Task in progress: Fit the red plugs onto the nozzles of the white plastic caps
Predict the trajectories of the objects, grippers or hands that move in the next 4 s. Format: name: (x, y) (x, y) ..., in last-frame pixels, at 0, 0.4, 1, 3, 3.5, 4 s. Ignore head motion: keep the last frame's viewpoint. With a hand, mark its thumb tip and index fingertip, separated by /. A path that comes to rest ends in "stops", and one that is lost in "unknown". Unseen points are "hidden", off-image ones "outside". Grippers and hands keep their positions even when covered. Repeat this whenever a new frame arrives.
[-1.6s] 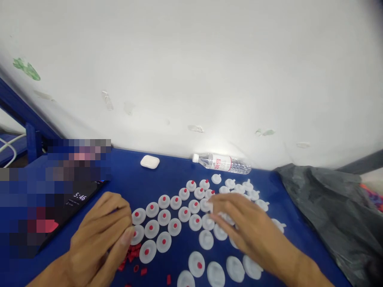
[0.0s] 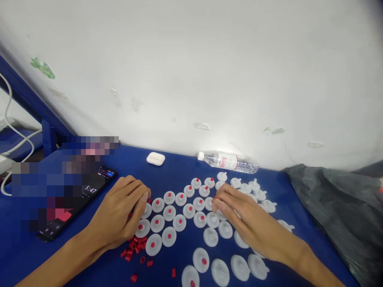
white plastic nozzle cap: (201, 260) (201, 260) (201, 260) (189, 259) (174, 254) (161, 249)
left hand: (144, 195)/(150, 203) (143, 197)/(149, 206) (144, 200)/(149, 209) outside/(185, 239) unknown
right hand: (220, 204)/(217, 215) (220, 228)/(218, 247) (197, 244)/(203, 236) (199, 256)/(208, 270) unknown

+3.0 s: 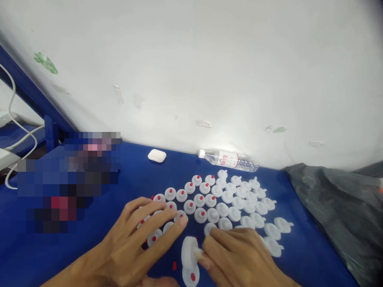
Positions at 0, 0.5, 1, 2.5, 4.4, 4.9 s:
white plastic nozzle cap: (190, 251) (176, 246) (163, 242) (205, 256) stops
white plastic nozzle cap: (200, 215) (200, 215) (200, 215) (200, 214) hidden (231, 237)

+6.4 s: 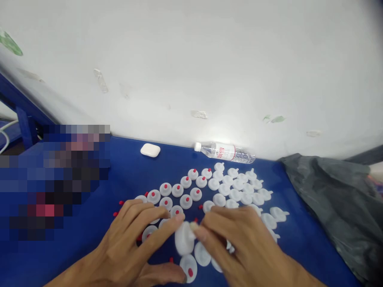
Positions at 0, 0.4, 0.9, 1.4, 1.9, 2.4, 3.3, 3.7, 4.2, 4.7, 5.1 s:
white plastic nozzle cap: (185, 238) (173, 255) (138, 267) (169, 245) (213, 187) (208, 195) stops
white plastic nozzle cap: (207, 174) (207, 174) (207, 174) (207, 174) (207, 174) (207, 174) (162, 228) (125, 270) (152, 241) (205, 164) (206, 174)
left hand: (176, 264)/(176, 223) (171, 257)/(177, 231) (150, 262)/(148, 253) (168, 238)/(175, 223) (155, 226)/(167, 222) (153, 222)/(169, 221) (172, 239)/(166, 209) (134, 258)/(140, 258) (156, 236)/(161, 225) (151, 232)/(165, 207) (148, 233)/(164, 214)
right hand: (200, 221)/(216, 244) (182, 258)/(197, 267) (215, 203)/(227, 229) (186, 245)/(186, 232) (218, 185)/(228, 201) (210, 190)/(221, 200) (176, 218)/(181, 232) unknown

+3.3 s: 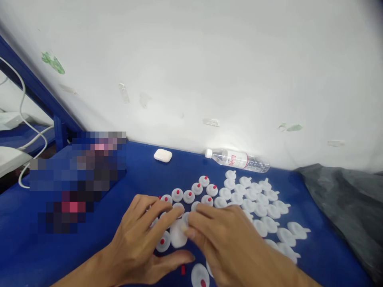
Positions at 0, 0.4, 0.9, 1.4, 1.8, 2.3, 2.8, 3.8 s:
white plastic nozzle cap: (178, 234) (145, 271) (168, 246) (218, 172) (218, 181) stops
white plastic nozzle cap: (212, 190) (212, 190) (212, 190) (212, 190) (212, 190) (194, 218) (152, 276) (213, 188)
left hand: (186, 246)/(180, 215) (153, 261)/(156, 261) (171, 241)/(175, 231) (166, 237)/(180, 213) (163, 238)/(179, 219) (175, 245)/(182, 215) (149, 261)/(159, 271) (167, 236)/(178, 222)

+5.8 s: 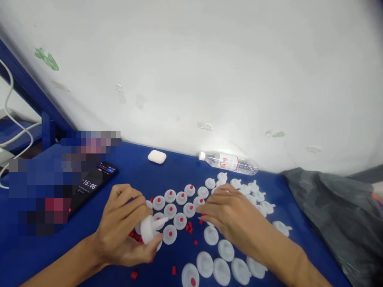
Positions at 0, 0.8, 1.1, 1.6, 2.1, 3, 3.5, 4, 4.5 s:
white plastic nozzle cap: (190, 190) (190, 190) (190, 190) (185, 191) (163, 243) (169, 229) (172, 221) (190, 189) hidden
right hand: (203, 209)/(201, 212) (208, 185)/(199, 185) (201, 178)/(197, 179) (191, 190)/(188, 190) (181, 229)/(180, 235) unknown

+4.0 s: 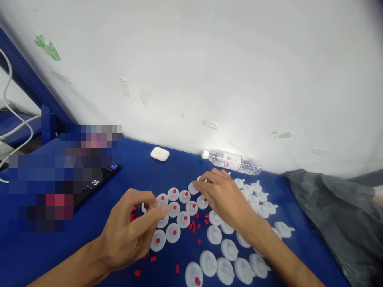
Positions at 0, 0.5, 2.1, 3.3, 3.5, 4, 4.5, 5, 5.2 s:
white plastic nozzle cap: (184, 196) (187, 192) (174, 220) (186, 195) stops
white plastic nozzle cap: (191, 208) (191, 208) (191, 208) (191, 208) (191, 209) (163, 252) (158, 233) (177, 228) (190, 208)
left hand: (144, 206)/(165, 211) (150, 202)/(168, 206) (169, 220)/(177, 212) (156, 209)/(171, 206) (156, 208)/(171, 208) (168, 243)/(170, 237) (163, 231)/(168, 221) (170, 226)/(177, 210) (160, 227)/(174, 210)
right hand: (201, 185)/(193, 185) (193, 191)/(190, 192) (207, 220)/(203, 215) (188, 196)/(195, 196) (193, 202)/(201, 210) (170, 248)/(172, 254) (205, 232)/(215, 233) (191, 227)/(194, 235) (198, 205)/(206, 218)

